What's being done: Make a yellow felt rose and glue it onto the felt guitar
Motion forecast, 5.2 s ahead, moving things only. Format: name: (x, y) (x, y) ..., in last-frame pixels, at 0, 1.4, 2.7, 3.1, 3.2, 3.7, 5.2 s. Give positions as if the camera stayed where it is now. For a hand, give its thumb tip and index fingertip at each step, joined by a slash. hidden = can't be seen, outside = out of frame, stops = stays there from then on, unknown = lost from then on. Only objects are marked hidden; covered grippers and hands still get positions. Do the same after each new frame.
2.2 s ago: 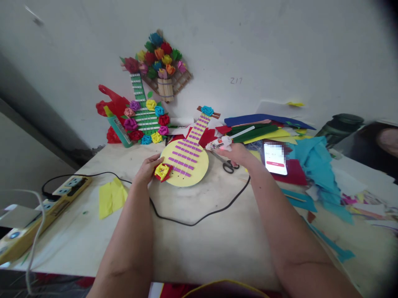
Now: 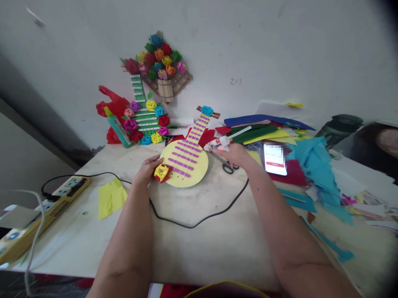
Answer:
yellow felt guitar with purple stripes: (186, 158) (185, 157) (184, 156) (180, 155) (179, 155) (167, 145) (179, 151)
white hot glue gun: (221, 144) (222, 143) (221, 144) (228, 136) (231, 134) (196, 159) hidden
left hand: (164, 161)/(166, 155) (164, 161)/(165, 156) (162, 161)/(163, 155) (157, 161)/(158, 155) (154, 160)/(154, 155) (146, 157)/(146, 153) (156, 158)/(154, 154)
right hand: (215, 150)/(221, 155) (216, 150)/(221, 154) (216, 151)/(222, 155) (223, 143)/(225, 149) (225, 142)/(226, 146) (202, 163)/(200, 153) (241, 159)/(240, 153)

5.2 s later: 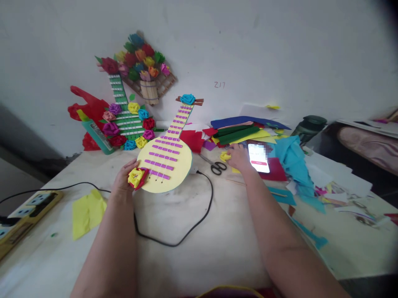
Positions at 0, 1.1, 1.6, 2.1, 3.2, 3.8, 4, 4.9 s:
yellow felt guitar with purple stripes: (166, 156) (177, 167) stops
yellow felt rose: (225, 156) (205, 150) (195, 160) (194, 163) (196, 164) stops
left hand: (141, 164)/(139, 160) (151, 169)/(154, 162) stops
right hand: (228, 159)/(227, 154) (210, 154)/(211, 152) (201, 163)/(201, 160) (199, 166)/(198, 164) (201, 154)/(205, 154) (199, 161)/(200, 163) (198, 162)/(199, 163) (198, 165)/(196, 164)

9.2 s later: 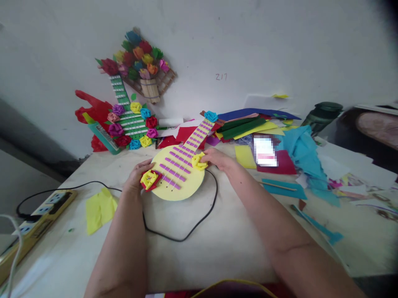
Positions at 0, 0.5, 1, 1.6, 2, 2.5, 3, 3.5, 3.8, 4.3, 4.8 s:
yellow felt guitar with purple stripes: (180, 166) (181, 165) (182, 164) (181, 164) (176, 154) (176, 150) (175, 152) (167, 146) (157, 140) (140, 137) (142, 138)
yellow felt rose: (199, 161) (200, 162) (201, 160) (200, 157) (193, 143) (192, 136) (193, 138) (183, 131) (171, 123) (151, 115) (153, 118)
left hand: (155, 166)/(158, 160) (155, 166)/(158, 160) (156, 166)/(159, 159) (156, 165)/(160, 159) (153, 162)/(153, 158) (156, 162)/(157, 156) (156, 163)/(158, 152) (149, 162)/(150, 151) (141, 159)/(139, 147) (131, 157)/(126, 147) (134, 158)/(129, 148)
right hand: (201, 162)/(199, 160) (202, 162)/(199, 160) (202, 160)/(200, 159) (203, 154)/(199, 155) (205, 149)/(200, 143) (195, 153)/(195, 148) (195, 155)/(195, 149) (200, 146)/(197, 142) (198, 153)/(199, 147) (188, 171)/(190, 162) (194, 168)/(195, 164)

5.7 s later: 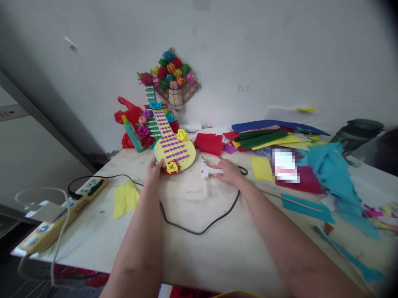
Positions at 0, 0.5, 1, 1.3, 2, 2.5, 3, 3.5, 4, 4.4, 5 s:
left hand: (165, 160)/(162, 153) (165, 159)/(161, 154) (164, 158)/(161, 153) (164, 158)/(161, 152) (164, 157)/(162, 151) (164, 155)/(163, 152) (158, 157)/(154, 155) (145, 153)/(144, 151) (197, 160)/(193, 155) (200, 163)/(196, 159) (211, 170)/(202, 159)
right hand: (214, 174)/(216, 169) (215, 174)/(218, 170) (214, 174)/(217, 170) (214, 174)/(217, 170) (214, 174)/(217, 170) (214, 174)/(217, 170) (214, 173)/(218, 171) (214, 173)/(216, 170) (213, 171)/(217, 169) (237, 168)/(235, 164) (246, 168)/(245, 165)

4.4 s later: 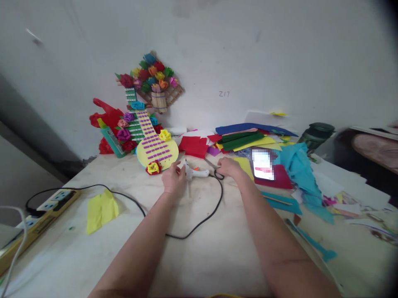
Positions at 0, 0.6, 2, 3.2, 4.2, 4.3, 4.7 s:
white hot glue gun: (194, 172) (194, 171) (192, 171) (195, 168) (209, 174) (210, 174) (169, 171)
black-handled scissors: (215, 169) (224, 166) stops
left hand: (184, 167)/(180, 163) (194, 174)/(186, 162) (192, 176)/(189, 164) (195, 174)/(189, 177) (204, 177)/(198, 176) (205, 177)/(198, 176) (163, 177)/(158, 172)
right hand: (220, 170)/(218, 166) (228, 169)/(227, 166) (199, 176)/(198, 171) (200, 174)/(202, 170) (228, 167)/(229, 166) stops

